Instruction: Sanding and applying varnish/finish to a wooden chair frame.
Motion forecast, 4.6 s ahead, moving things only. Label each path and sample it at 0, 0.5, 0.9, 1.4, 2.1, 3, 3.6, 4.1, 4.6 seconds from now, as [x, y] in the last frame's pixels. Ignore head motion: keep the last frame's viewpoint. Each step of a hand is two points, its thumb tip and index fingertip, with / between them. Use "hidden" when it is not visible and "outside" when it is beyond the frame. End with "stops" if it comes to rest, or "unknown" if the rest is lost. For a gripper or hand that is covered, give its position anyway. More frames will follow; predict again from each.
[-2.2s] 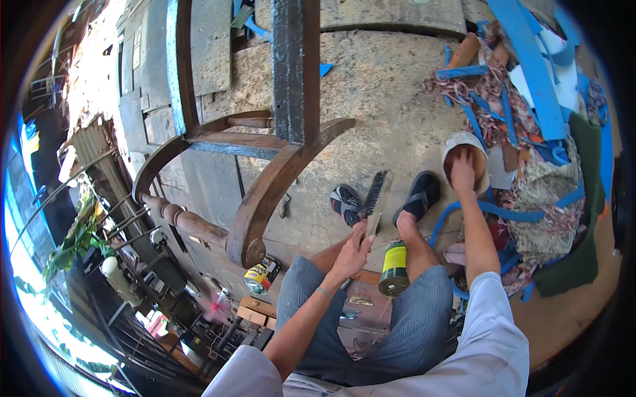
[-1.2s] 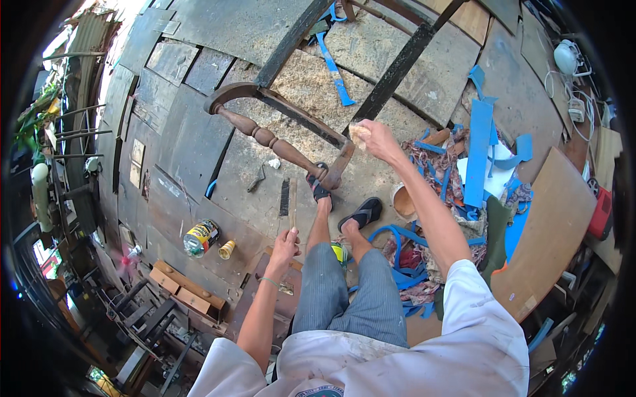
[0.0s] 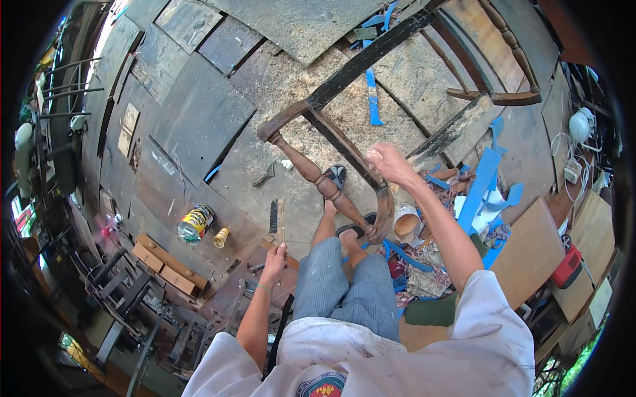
wooden-handled wire brush: [278, 222] [280, 233] [284, 230] [273, 234] [260, 222] [317, 255] [421, 237] [412, 186] [398, 174]
wooden chair frame: [402, 129] [402, 129] [402, 129] [402, 129] [402, 129] [402, 129] [402, 129] [383, 122] [391, 130]
left hand: [283, 244]/[287, 251] [288, 251]/[292, 258] [292, 250]/[296, 256] [281, 253]/[286, 258] [266, 248]/[272, 253] [308, 283]/[309, 285] [403, 265]/[397, 259] [329, 177]/[311, 178] [340, 183]/[324, 191]
right hand: [368, 152]/[369, 158] [352, 155]/[355, 154] [343, 122]/[339, 123] [423, 28]/[418, 24] [425, 125]/[419, 126] [413, 225]/[413, 224] [418, 246]/[413, 242] [411, 206]/[425, 185] [409, 192]/[407, 174]

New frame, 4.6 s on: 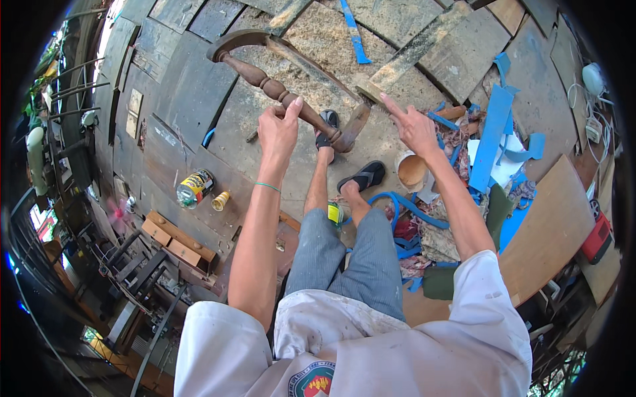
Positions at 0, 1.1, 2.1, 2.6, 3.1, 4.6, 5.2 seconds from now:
wooden-handled wire brush: [377, 96] [404, 52] [403, 63] [422, 48] [463, 16] [402, 185] [395, 187]
wooden chair frame: [363, 55] [361, 57] [366, 40] [372, 32] [383, 32] [376, 63] [376, 64]
left hand: [299, 100]/[289, 118] [297, 104]/[283, 121] [287, 115]/[279, 133] [285, 123]/[278, 144] [290, 123]/[283, 148] [268, 102]/[268, 129] [261, 96]/[261, 122]
right hand: [395, 118]/[386, 94] [417, 81]/[408, 58] [418, 78]/[420, 53] [436, 70]/[436, 44] [458, 44]/[460, 20] [399, 198]/[411, 185] [397, 194]/[402, 186]

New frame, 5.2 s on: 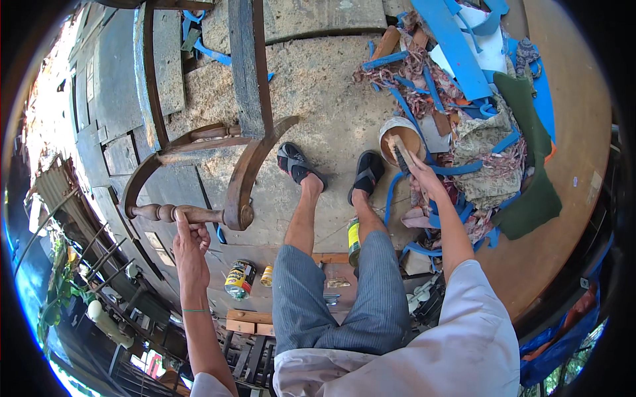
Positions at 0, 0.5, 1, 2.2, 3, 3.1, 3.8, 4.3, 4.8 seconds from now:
wooden-handled wire brush: [403, 159] [316, 105] [267, 50] [295, 106] [276, 117] [262, 67] [265, 61] outside outside
wooden chair frame: [224, 94] [215, 92] [203, 94] [204, 99] [207, 94] [209, 91] [212, 82] [220, 66] [225, 61]
left hand: [176, 213]/[199, 226] [194, 204]/[218, 218] [206, 200]/[233, 213] [208, 193]/[235, 203] [205, 194]/[232, 205] [206, 193]/[233, 205] [210, 204]/[235, 219] [219, 206]/[242, 223] [216, 213]/[240, 225]
right hand: [410, 166]/[411, 153] [342, 124]/[326, 90] [310, 65]/[273, 48] [331, 123]/[295, 109] [313, 107]/[271, 107] [304, 73]/[263, 71] [296, 52]/[264, 34] outside outside

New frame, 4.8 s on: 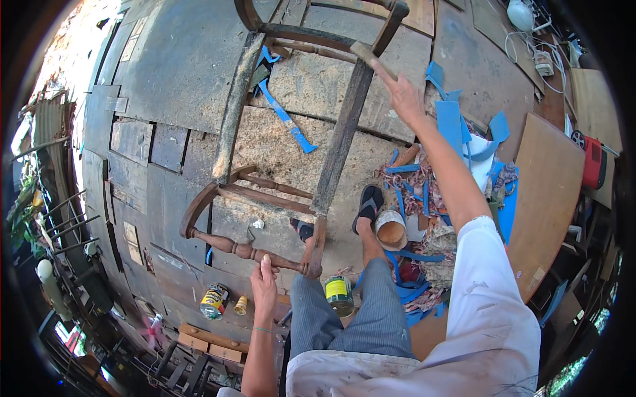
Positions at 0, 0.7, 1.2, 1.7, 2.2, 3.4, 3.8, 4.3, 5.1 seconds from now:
wooden-handled wire brush: [373, 62] [420, 101] [365, 93] [360, 79] [339, 74] [381, 32] [411, 89] [423, 135] [412, 102]
wooden chair frame: [306, 139] [305, 139] [298, 142] [297, 140] [295, 139] [303, 129] [316, 142] [326, 146] [326, 143]
left hand: [266, 258]/[277, 270] [260, 262]/[272, 275] [263, 258]/[275, 273] [266, 254]/[278, 269] [268, 252]/[280, 268] [271, 250]/[278, 258] [242, 240]/[246, 252] [244, 251]/[246, 263] [242, 248]/[242, 258]
right hand: [395, 91]/[375, 68] [448, 120]/[429, 96] [401, 104]/[371, 89] [393, 92]/[366, 77] [367, 83]/[345, 65] [379, 19]/[382, 29] [407, 94]/[409, 98] [437, 164]/[440, 138] [411, 144]/[412, 119]

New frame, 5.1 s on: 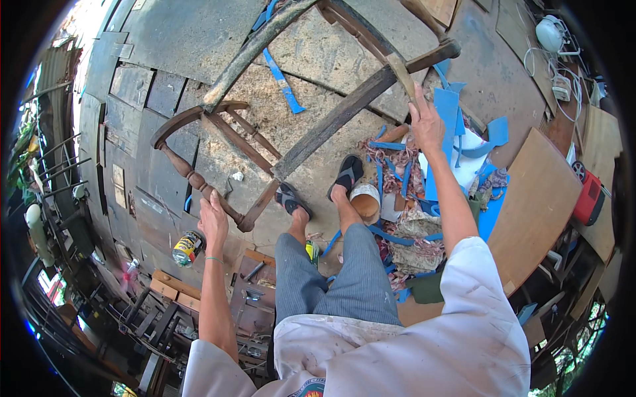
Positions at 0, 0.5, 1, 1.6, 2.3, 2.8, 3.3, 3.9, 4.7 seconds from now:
wooden-handled wire brush: [402, 77] [335, 130] [326, 140] [295, 173] [296, 167] [319, 130] [404, 69] [278, 156] [272, 169]
wooden chair frame: [310, 104] [305, 107] [291, 117] [283, 129] [286, 126] [291, 120] [298, 107] [286, 116] [276, 127]
left hand: [212, 194]/[212, 204] [214, 189]/[216, 200] [223, 179]/[221, 187] [224, 179]/[224, 186] [222, 177]/[221, 186] [220, 179]/[220, 185] [220, 181]/[221, 189] [228, 179]/[227, 186] [239, 180]/[235, 187]
right hand: [394, 118]/[399, 94] [350, 149]/[355, 125] [337, 166]/[341, 142] [314, 189]/[309, 169] [316, 178]/[307, 161] [338, 151]/[330, 132] [401, 99]/[410, 77] [311, 158]/[288, 141] [293, 159]/[267, 158]

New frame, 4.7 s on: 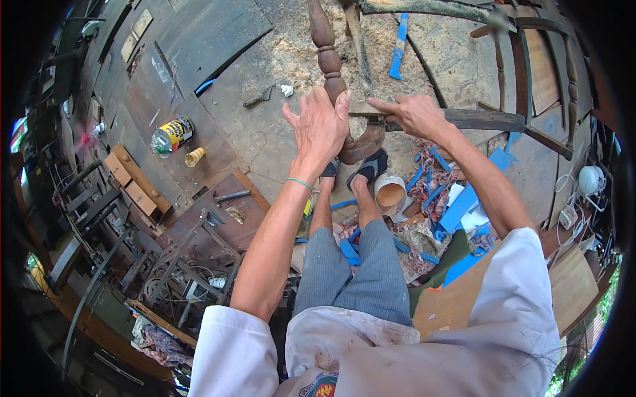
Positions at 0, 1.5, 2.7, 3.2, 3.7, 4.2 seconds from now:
wooden-handled wire brush: [366, 109] [368, 22] [367, 82] [396, 40] outside [374, 17]
wooden chair frame: [432, 84] [428, 73] [427, 74] [440, 72] [430, 68] [441, 71]
left hand: [345, 96]/[325, 98] [346, 102]/[327, 103] [344, 105]/[327, 106] [344, 103]/[326, 104] [343, 116]/[326, 116] [346, 123]/[334, 118]
right hand: [393, 116]/[371, 96] [409, 31]/[377, 18] [390, 73]/[371, 56] [407, 70]/[406, 44] [376, 14]/outside [376, 40]/[385, 17]

